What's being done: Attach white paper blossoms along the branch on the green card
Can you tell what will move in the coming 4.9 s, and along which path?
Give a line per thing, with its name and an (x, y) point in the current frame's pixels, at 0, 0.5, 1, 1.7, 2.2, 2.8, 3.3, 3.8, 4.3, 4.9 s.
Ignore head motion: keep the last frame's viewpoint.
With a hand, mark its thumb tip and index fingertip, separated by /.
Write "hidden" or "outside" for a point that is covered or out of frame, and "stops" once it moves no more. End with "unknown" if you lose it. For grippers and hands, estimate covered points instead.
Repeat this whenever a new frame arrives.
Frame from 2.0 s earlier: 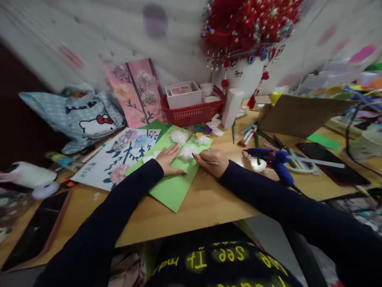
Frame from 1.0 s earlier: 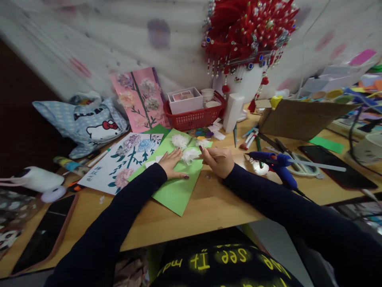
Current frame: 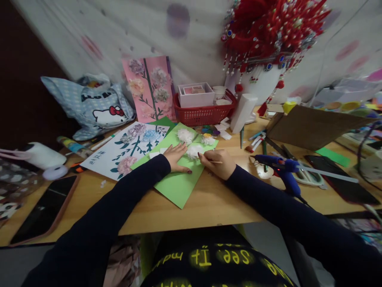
blue hot glue gun: (281, 166) (281, 166) (281, 166) (281, 166) (281, 166) (281, 166) (281, 166) (282, 162) (223, 156) (214, 153)
thin wooden stick tool: (214, 162) (208, 145) (210, 147) (215, 147) (218, 145) (221, 144) (319, 207) hidden hidden hidden
right hand: (199, 154)/(213, 165) (192, 143)/(199, 157) (196, 143)/(200, 155) (204, 139)/(205, 153) (207, 135)/(205, 151) (211, 131)/(206, 148) (289, 195)/(306, 211) (272, 166)/(272, 167) (217, 157)/(224, 168) (209, 158)/(215, 165)

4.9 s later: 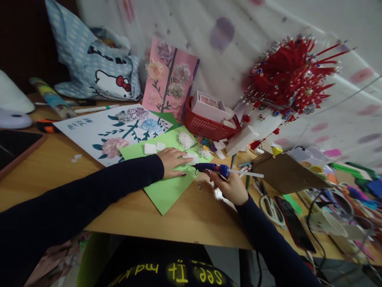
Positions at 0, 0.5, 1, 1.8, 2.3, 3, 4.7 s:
right hand: (208, 171)/(209, 179) (207, 169)/(204, 169) (207, 169)/(206, 173) (214, 171)/(213, 176) (214, 172)/(215, 181) (214, 171)/(214, 175) (213, 173)/(218, 185)

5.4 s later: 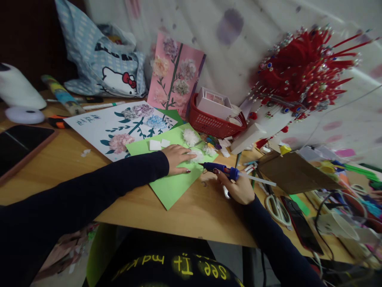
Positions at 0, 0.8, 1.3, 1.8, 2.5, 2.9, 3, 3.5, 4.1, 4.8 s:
left hand: (188, 171)/(195, 156) (189, 171)/(196, 156) (188, 172)/(195, 156) (188, 171)/(195, 156) (245, 171)/(252, 167) (250, 176)/(252, 176) (251, 176)/(253, 174) (252, 177)/(250, 169) (250, 157)/(246, 152) (184, 150)/(193, 147)

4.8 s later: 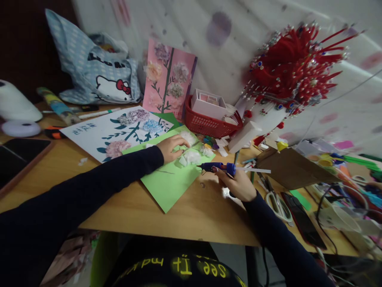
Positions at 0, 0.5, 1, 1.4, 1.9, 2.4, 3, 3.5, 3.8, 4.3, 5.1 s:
blue hot glue gun: (221, 168) (221, 168) (218, 168) (217, 168) (214, 166) (215, 165) (214, 165) (214, 164) (214, 165) (218, 165) (221, 167)
left hand: (181, 153)/(189, 149) (177, 155)/(180, 157) (172, 154)/(182, 155) (180, 155)/(187, 158) (179, 159)/(184, 158) (180, 158)/(187, 156) (180, 162)/(192, 159) (180, 165)/(191, 154) (179, 167)/(191, 153) stops
right hand: (214, 168)/(217, 180) (213, 168)/(219, 181) (211, 169)/(213, 178) (209, 170)/(208, 176) (207, 169)/(205, 172) (207, 168)/(208, 175) (206, 167)/(208, 174) (205, 168)/(207, 174) (206, 168)/(205, 171) (210, 168)/(210, 171) (213, 170)/(214, 177)

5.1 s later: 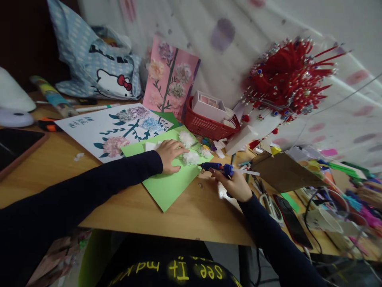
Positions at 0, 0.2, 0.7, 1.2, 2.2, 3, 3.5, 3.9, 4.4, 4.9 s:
left hand: (178, 167)/(188, 152) (178, 167)/(189, 152) (178, 165)/(188, 152) (188, 166)/(195, 161) (187, 157)/(191, 151) (183, 158)/(191, 153) (183, 157)/(190, 152) (179, 146)/(184, 144) (180, 177)/(187, 153) (180, 178)/(187, 153)
right hand: (212, 171)/(212, 178) (214, 169)/(214, 177) (213, 167)/(209, 169) (214, 166)/(213, 173) (213, 169)/(208, 170) (212, 171)/(204, 168) (215, 171)/(210, 171) (216, 170)/(213, 176) (212, 170)/(209, 176) (210, 168)/(210, 177)

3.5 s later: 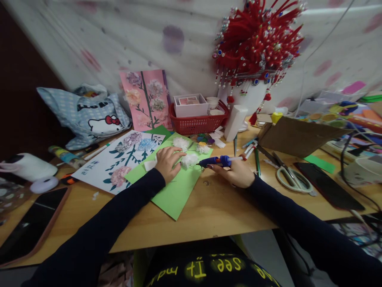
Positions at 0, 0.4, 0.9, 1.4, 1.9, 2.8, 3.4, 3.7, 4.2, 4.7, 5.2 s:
blue hot glue gun: (218, 162) (220, 161) (215, 163) (211, 162) (210, 160) (217, 161) (218, 157) (220, 156) (220, 155) (217, 159) (216, 160)
left hand: (179, 163)/(185, 156) (169, 155)/(175, 151) (184, 182)/(183, 158) stops
right hand: (211, 166)/(209, 166) (212, 164)/(214, 170) (207, 166)/(209, 172) (205, 164)/(210, 172) (202, 163)/(210, 172) (210, 162)/(217, 171) (210, 160)/(218, 169) (211, 159)/(219, 168) (212, 157)/(218, 166) (211, 161)/(219, 172) (207, 163)/(216, 172)

